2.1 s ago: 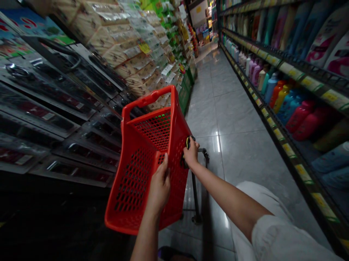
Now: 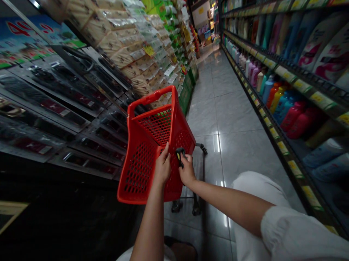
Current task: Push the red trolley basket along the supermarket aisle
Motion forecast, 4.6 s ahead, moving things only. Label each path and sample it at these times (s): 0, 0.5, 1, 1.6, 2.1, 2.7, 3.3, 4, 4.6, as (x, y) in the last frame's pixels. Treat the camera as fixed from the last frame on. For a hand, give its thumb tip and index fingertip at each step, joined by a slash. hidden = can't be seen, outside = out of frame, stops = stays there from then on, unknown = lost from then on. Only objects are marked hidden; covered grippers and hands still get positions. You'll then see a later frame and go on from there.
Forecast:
gray scrubber with yellow and black handle: (180, 156) (178, 164) (188, 159) (177, 148) (173, 138) (175, 132) (171, 163) (169, 149) (167, 156)
left hand: (169, 154)/(169, 142) (169, 154)/(167, 143) (168, 156)/(167, 146) (171, 155)/(168, 145) (172, 158)/(170, 147) (172, 158)/(171, 147) (160, 152)/(169, 149) (163, 168)/(168, 165) (164, 165)/(168, 163)
right hand: (180, 168)/(177, 153) (178, 178)/(176, 162) (187, 163)/(185, 155) (177, 151)/(174, 139) (178, 150)/(169, 137) (180, 144)/(173, 131) (178, 173)/(166, 163) (177, 158)/(166, 148) (177, 165)/(165, 156)

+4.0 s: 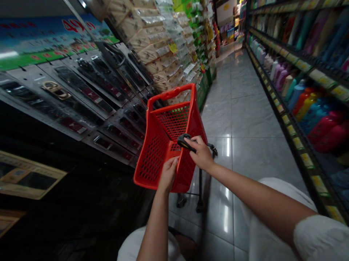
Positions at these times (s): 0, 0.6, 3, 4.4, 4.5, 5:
gray scrubber with yellow and black handle: (185, 142) (183, 149) (198, 152) (193, 153) (193, 154) (192, 149)
left hand: (180, 158)/(183, 157) (180, 157)/(183, 156) (181, 151)/(185, 149) stops
right hand: (192, 152)/(183, 141) (191, 159)/(180, 149) (192, 150)/(193, 149) (190, 147)/(194, 145) (188, 152)/(194, 149) (188, 146)/(192, 141)

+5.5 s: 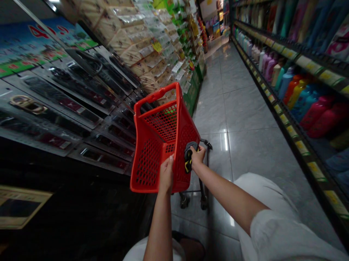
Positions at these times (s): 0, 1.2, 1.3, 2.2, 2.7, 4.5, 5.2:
gray scrubber with yellow and black handle: (189, 155) (190, 148) (194, 154) (193, 160) (190, 169) (178, 178) (181, 159)
left hand: (174, 156)/(180, 154) (174, 155)/(179, 154) (173, 156)/(178, 153) (177, 155)/(177, 151) (177, 153)/(177, 150) (157, 153)/(177, 154) (160, 154)/(179, 152)
right hand: (192, 146)/(195, 142) (192, 158)/(187, 147) (194, 159)/(191, 149) (192, 169)/(189, 157) (192, 179)/(186, 165) (183, 183)/(170, 178) (185, 165)/(176, 158)

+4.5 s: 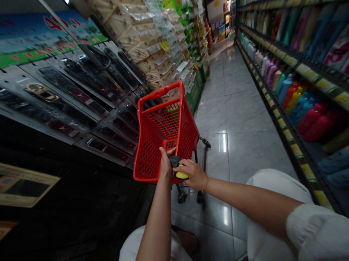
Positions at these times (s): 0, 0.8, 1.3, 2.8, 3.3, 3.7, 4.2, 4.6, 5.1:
red shopping trolley: (165, 136) (164, 137) hidden (170, 134) (170, 133) stops
gray scrubber with yellow and black handle: (179, 170) (183, 153) (181, 170) (198, 159) (195, 154) (197, 153) (207, 146) (204, 144) (202, 147)
right hand: (184, 175)/(172, 169) (186, 159)/(178, 152) (183, 178)/(174, 166) (197, 166)/(195, 155) (198, 164)/(193, 152) (197, 162)/(194, 150) (205, 151)/(205, 141) (208, 153)/(199, 140) (210, 154)/(196, 144)

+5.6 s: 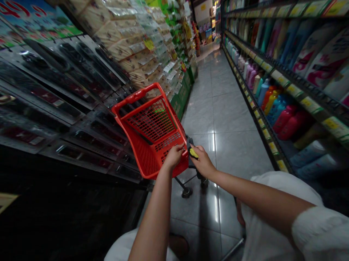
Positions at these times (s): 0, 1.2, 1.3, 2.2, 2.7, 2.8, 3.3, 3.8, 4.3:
gray scrubber with yellow and black handle: (193, 151) (199, 153) (189, 149) (189, 143) (191, 159) (191, 157) (193, 159) (197, 165) (195, 155)
right hand: (191, 156)/(186, 143) (197, 158)/(193, 146) (192, 160)/(188, 145) (191, 152)/(184, 140) (190, 163)/(189, 153) (190, 163)/(189, 150) (191, 164)/(188, 149) (196, 169)/(193, 156) (193, 161)/(191, 151)

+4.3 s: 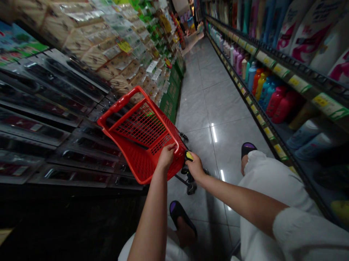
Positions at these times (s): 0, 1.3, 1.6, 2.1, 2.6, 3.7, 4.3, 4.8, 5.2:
red shopping trolley: (145, 138) (147, 138) (145, 141) (146, 145) (140, 146) (144, 140) stops
gray scrubber with yellow and black handle: (189, 156) (192, 137) (190, 145) (194, 140) (186, 141) (193, 139) (198, 135) (192, 135) (193, 146)
left hand: (177, 148)/(182, 145) (181, 153)/(181, 161) (182, 154)/(179, 165) (186, 151)/(188, 161) (178, 150)/(178, 163) (183, 144)/(183, 156) stops
right hand: (187, 162)/(184, 152) (197, 147)/(186, 135) (195, 153)/(184, 142) (198, 148)/(187, 137) (191, 151)/(180, 139) (192, 145)/(189, 131) (196, 141)/(198, 124) (192, 141)/(190, 129) unknown

